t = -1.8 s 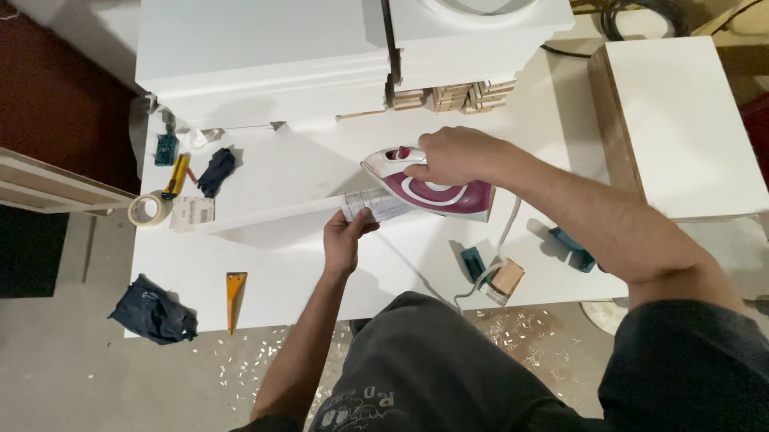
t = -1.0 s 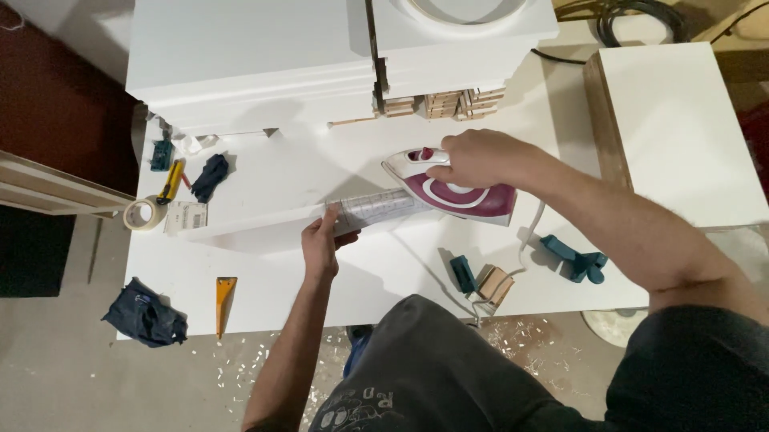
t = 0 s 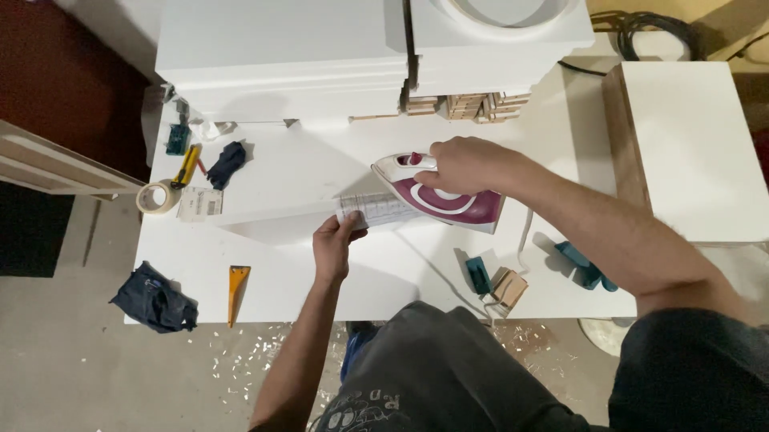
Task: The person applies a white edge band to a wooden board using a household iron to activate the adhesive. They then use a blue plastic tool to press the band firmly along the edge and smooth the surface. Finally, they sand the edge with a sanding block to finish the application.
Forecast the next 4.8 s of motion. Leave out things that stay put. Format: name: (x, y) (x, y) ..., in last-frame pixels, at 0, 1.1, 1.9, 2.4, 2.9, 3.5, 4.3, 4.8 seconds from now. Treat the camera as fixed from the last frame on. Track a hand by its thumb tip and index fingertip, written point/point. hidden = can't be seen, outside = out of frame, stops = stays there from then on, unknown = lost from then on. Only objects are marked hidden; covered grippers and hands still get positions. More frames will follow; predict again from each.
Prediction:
purple and white iron: (442, 192) (254, 219) (217, 225) (419, 208) (548, 206) (548, 197) (542, 202) (542, 202)
folded printed paper strip: (382, 210) (273, 223) (262, 236) (222, 227) (271, 201) (285, 203) stops
small wooden block: (509, 288) (509, 288) (509, 288) (509, 288) (509, 288) (509, 288) (511, 267) (469, 243)
left hand: (356, 214)/(356, 216) (221, 233)/(225, 236) (217, 247)/(226, 239) (149, 250)/(144, 257) (216, 240)/(214, 245) (315, 274)/(311, 275) (428, 274)/(423, 277) (451, 256)/(446, 245)
right hand: (420, 172)/(445, 171) (232, 200)/(267, 194) (187, 208)/(227, 199) (432, 214)/(464, 199) (543, 214)/(577, 225) (540, 212)/(556, 220) (502, 294)/(503, 247) (478, 267)/(469, 229)

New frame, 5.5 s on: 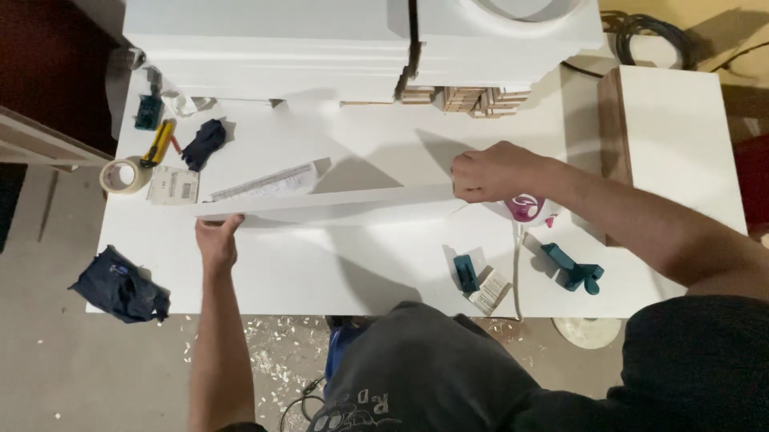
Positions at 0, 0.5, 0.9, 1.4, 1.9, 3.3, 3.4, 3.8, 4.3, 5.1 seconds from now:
white laminated board: (336, 208) (363, 211) (394, 209) (393, 232) (354, 210) (364, 204) (356, 209) (400, 212) (382, 213) (336, 210)
small wooden block: (458, 178) (298, 190) (203, 204) (248, 214) (378, 204) (379, 197) (345, 202) (218, 213) (220, 205) (453, 184)
left hand: (246, 215)/(214, 194) (263, 224)/(237, 211) (271, 224)/(248, 207) (276, 220)/(252, 204) (255, 222)/(231, 205) (255, 222)/(230, 205) (258, 220)/(232, 203) (276, 223)/(251, 209) (264, 219)/(240, 204) (249, 217)/(219, 198)
right hand: (460, 199)/(461, 174) (289, 209)/(305, 190) (193, 221)/(205, 193) (246, 228)/(241, 194) (372, 211)/(378, 183) (378, 212)/(377, 185) (340, 216)/(342, 189) (203, 233)/(212, 200) (198, 228)/(213, 194) (451, 201)/(462, 181)

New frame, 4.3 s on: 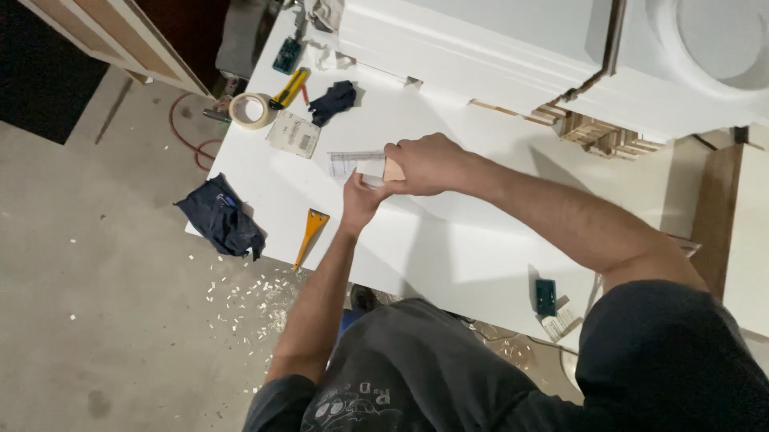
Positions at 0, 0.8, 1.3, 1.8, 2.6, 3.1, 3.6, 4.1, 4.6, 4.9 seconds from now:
white laminated board: (505, 218) (452, 201) (458, 202) (455, 210) (459, 203) (446, 198) (489, 208) (482, 213) stops
small wooden block: (394, 169) (604, 213) (599, 263) (589, 268) (575, 275) stops
teal end cutter with knob: (648, 320) (648, 320) (648, 320) (648, 320) (650, 324) (695, 315) (429, 237) (353, 202) (354, 175) (356, 171)
left hand: (397, 191)/(373, 170) (379, 185)/(356, 159) (381, 183)/(368, 158) (347, 178)/(358, 181) (355, 164)/(347, 155) (329, 164)/(323, 162) (343, 178)/(348, 169) (350, 186)/(354, 177) (358, 191)/(356, 181) (354, 186)/(354, 177)
right hand: (385, 187)/(395, 157) (617, 230)/(623, 213) (614, 268)/(613, 249) (598, 245)/(583, 241) (640, 313)/(622, 316) (665, 305)/(671, 312) (431, 251)/(442, 225) (372, 211)/(370, 192) (370, 191)/(375, 167) (374, 192)/(390, 171)

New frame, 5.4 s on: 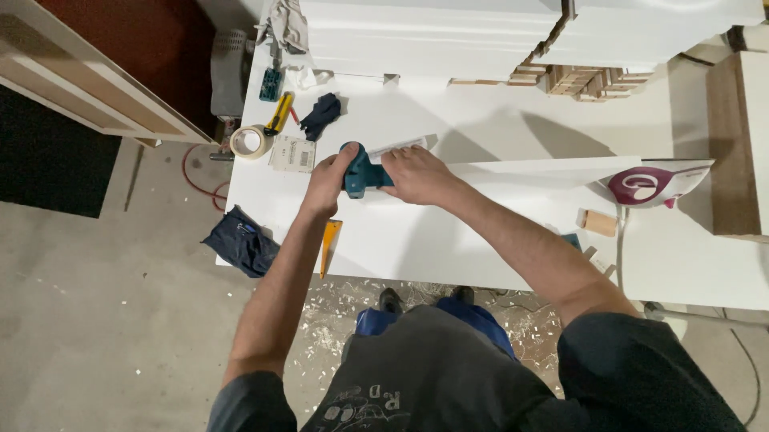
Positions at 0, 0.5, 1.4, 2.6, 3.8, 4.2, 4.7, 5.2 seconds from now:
white laminated board: (487, 180) (494, 183) (493, 171) (512, 172) (496, 166) (536, 169) (529, 169) (519, 170)
teal end cutter with knob: (361, 172) (337, 241) (340, 292) (702, 114) (752, 141) (755, 139) (742, 131) (729, 131)
left hand: (355, 145)/(353, 166) (346, 255)/(324, 194) (322, 309)/(321, 282) (617, 142)/(594, 118) (645, 164)/(616, 150) (651, 159)/(623, 147) (645, 153)/(619, 136) (639, 153)/(614, 136)
right hand: (383, 190)/(389, 165) (381, 176)/(385, 161) (478, 174)/(486, 157) (596, 169)/(601, 158) (597, 169)/(599, 164) (629, 164)/(628, 154) (658, 151)/(655, 141) (646, 155)/(649, 154)

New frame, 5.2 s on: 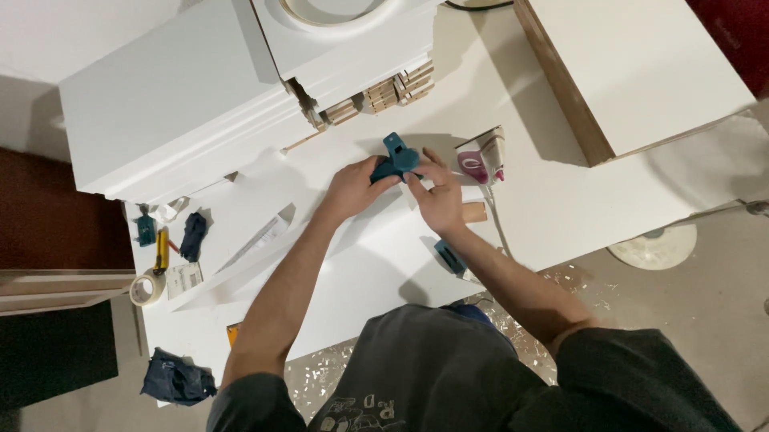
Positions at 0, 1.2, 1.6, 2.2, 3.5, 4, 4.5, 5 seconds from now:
white laminated board: (296, 248) (292, 251) (291, 251) (291, 252) (287, 257) (302, 243) (298, 251) (325, 283)
teal end cutter with knob: (395, 160) (397, 163) (394, 174) (397, 176) (548, 228) (550, 217) (542, 219) (542, 219)
left hand: (398, 177)/(385, 163) (398, 181)/(385, 166) (390, 191)/(378, 175) (383, 198)/(372, 174) (382, 201)/(374, 165) (293, 250)/(286, 219) (221, 296)/(221, 276) (241, 347)/(247, 338)
right hand: (404, 175)/(408, 173) (398, 204)/(408, 188) (397, 195)/(402, 192) (402, 193)/(404, 184) (546, 218)/(554, 219) (574, 219)/(569, 207) (349, 343)/(335, 320) (368, 299)/(360, 290)

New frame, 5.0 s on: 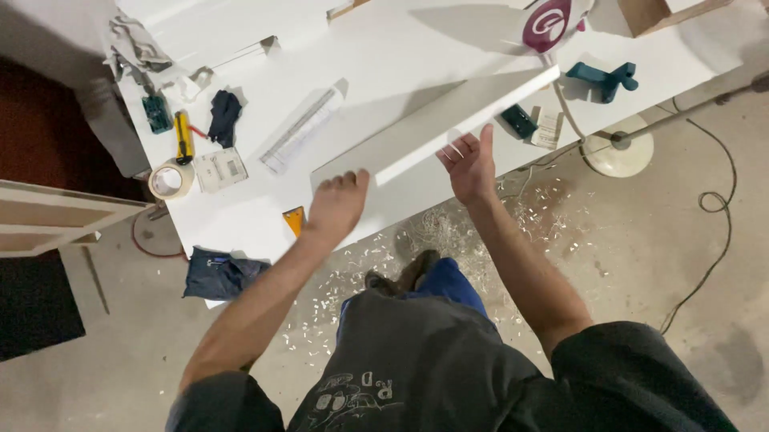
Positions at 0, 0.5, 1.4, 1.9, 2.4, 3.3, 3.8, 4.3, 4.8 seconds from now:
white laminated board: (423, 132) (409, 179) (416, 166) stops
small teal edge trimmer: (518, 121) (518, 121) (513, 110) (402, 268) (338, 274) (389, 249) (513, 196) (526, 132) (509, 111)
left hand: (354, 191)/(358, 183) (388, 255)/(380, 228) (396, 206)/(399, 168) (394, 210)/(394, 175) (392, 213)/(390, 178) (392, 213)/(395, 182) (394, 214)/(401, 184) stops
right hand: (487, 131)/(461, 136) (448, 205)/(447, 216) (510, 119)/(521, 97) (412, 262)/(417, 257) (347, 271)/(355, 266) (398, 242)/(402, 243) (524, 184)/(521, 189) (533, 128)/(543, 122) (519, 175)/(530, 176)

